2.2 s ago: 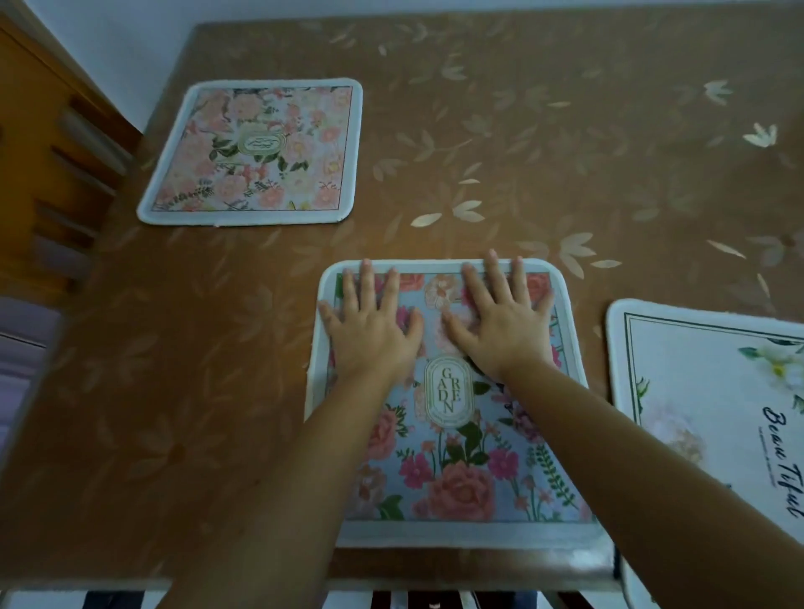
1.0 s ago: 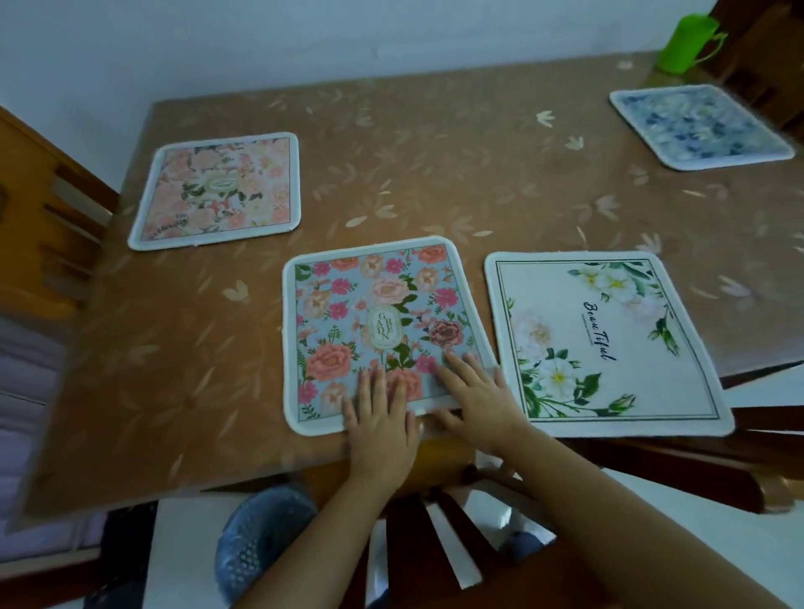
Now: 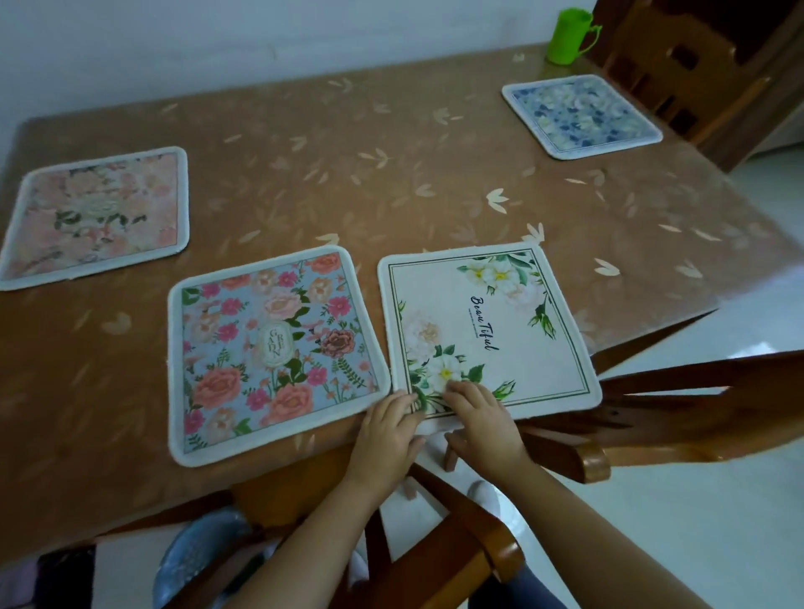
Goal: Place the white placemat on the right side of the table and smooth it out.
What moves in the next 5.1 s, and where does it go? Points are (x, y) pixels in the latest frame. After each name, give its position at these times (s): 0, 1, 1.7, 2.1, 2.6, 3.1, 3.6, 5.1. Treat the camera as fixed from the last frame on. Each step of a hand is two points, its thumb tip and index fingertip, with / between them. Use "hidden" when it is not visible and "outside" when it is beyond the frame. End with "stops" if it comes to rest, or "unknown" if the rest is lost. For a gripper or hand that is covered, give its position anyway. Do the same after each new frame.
white floral placemat with "Beautiful" lettering: (485, 329) (483, 311) (484, 305) (484, 307) (518, 207) (539, 140) (523, 241) (520, 246)
left hand: (419, 443)/(420, 417) (422, 351)/(428, 341) (465, 349)/(464, 342) (458, 352)/(458, 348) (517, 183)/(518, 182) (546, 146)/(549, 136) (549, 291)/(547, 285) (585, 316)/(571, 296)
right hand: (448, 432)/(441, 389) (484, 347)/(480, 341) (509, 340)/(506, 338) (558, 339)/(552, 334) (609, 176)/(610, 174) (633, 138)/(634, 134) (608, 278)/(606, 277) (593, 322)/(584, 300)

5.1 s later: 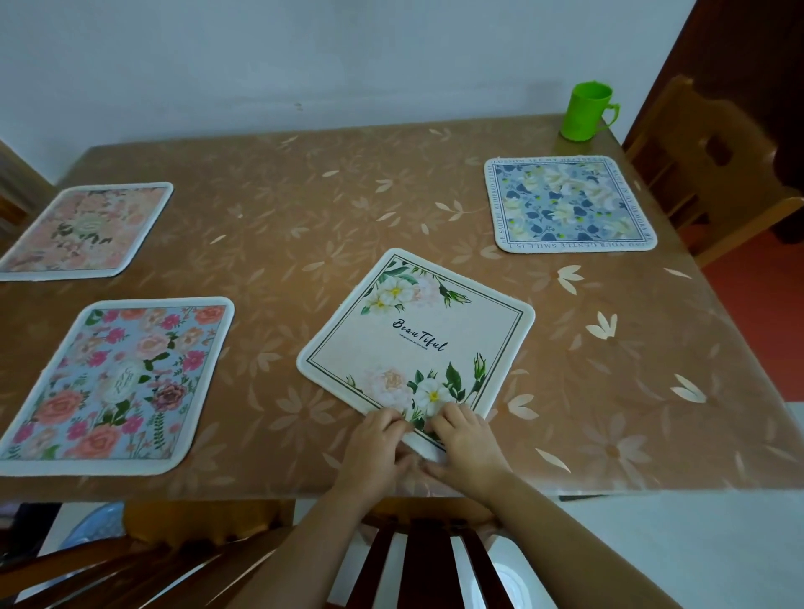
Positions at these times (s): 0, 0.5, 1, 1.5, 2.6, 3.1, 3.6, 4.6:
white floral placemat with "Beautiful" lettering: (420, 339) (419, 338) (418, 345) (417, 345) (410, 353) (414, 353) (416, 359) (417, 362)
left hand: (415, 448)/(413, 419) (410, 428)/(411, 421) (445, 442)/(446, 436) (399, 440)/(393, 420) (379, 447)/(375, 436) (381, 444)/(379, 442) (390, 454)/(387, 453) (389, 456)/(386, 457)
right hand: (420, 459)/(429, 427) (431, 437)/(434, 428) (479, 439)/(474, 431) (482, 441)/(480, 435) (492, 450)/(489, 438) (502, 451)/(503, 443) (506, 459)/(507, 452) (506, 462)/(505, 455)

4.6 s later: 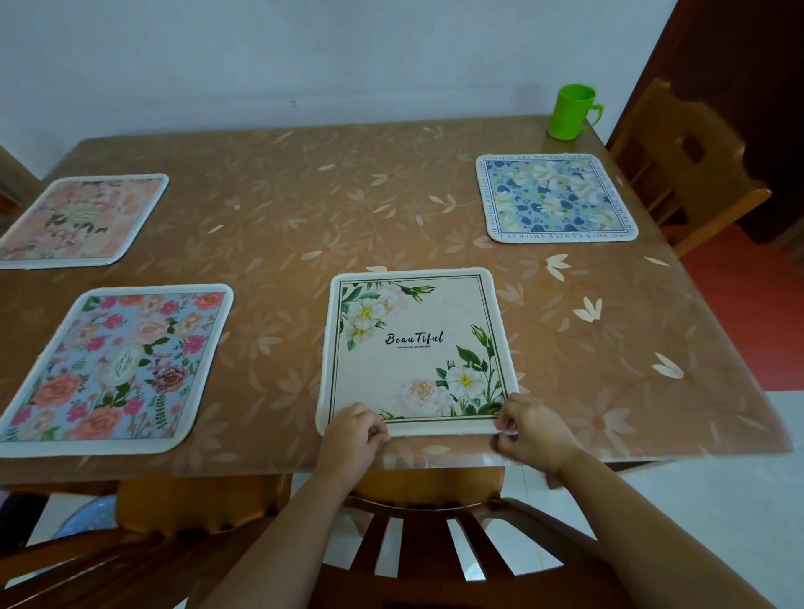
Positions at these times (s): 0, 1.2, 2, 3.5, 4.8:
left hand: (389, 431)/(386, 432) (397, 415)/(383, 375) (399, 299)/(388, 272) (345, 399)/(338, 361) (62, 457)/(58, 427)
right hand: (501, 434)/(499, 428) (457, 411)/(462, 376) (427, 300)/(435, 269) (401, 424)/(407, 388) (125, 448)/(136, 408)

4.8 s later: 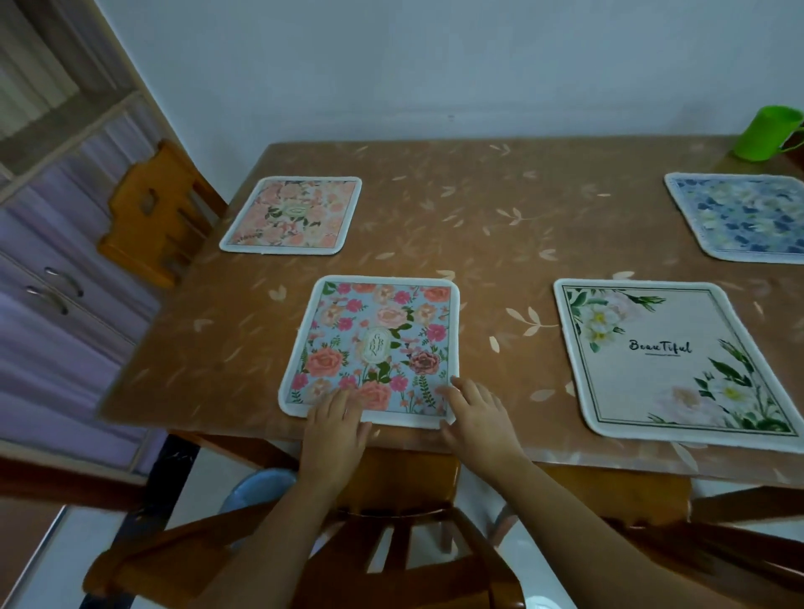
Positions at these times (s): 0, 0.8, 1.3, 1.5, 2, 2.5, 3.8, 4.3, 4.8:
left hand: (370, 420)/(359, 393) (340, 423)/(339, 406) (327, 424)/(328, 419) (327, 427)/(328, 420) (328, 417)/(328, 414) (329, 423)/(327, 415) (361, 379)/(363, 346) (366, 302)/(359, 279) (355, 360)/(351, 330)
right hand: (439, 418)/(439, 383) (401, 426)/(406, 396) (406, 428)/(413, 415) (410, 429)/(415, 419) (412, 419)/(418, 413) (412, 421)/(417, 415) (372, 383)/(377, 346) (398, 305)/(412, 279) (396, 370)/(415, 335)

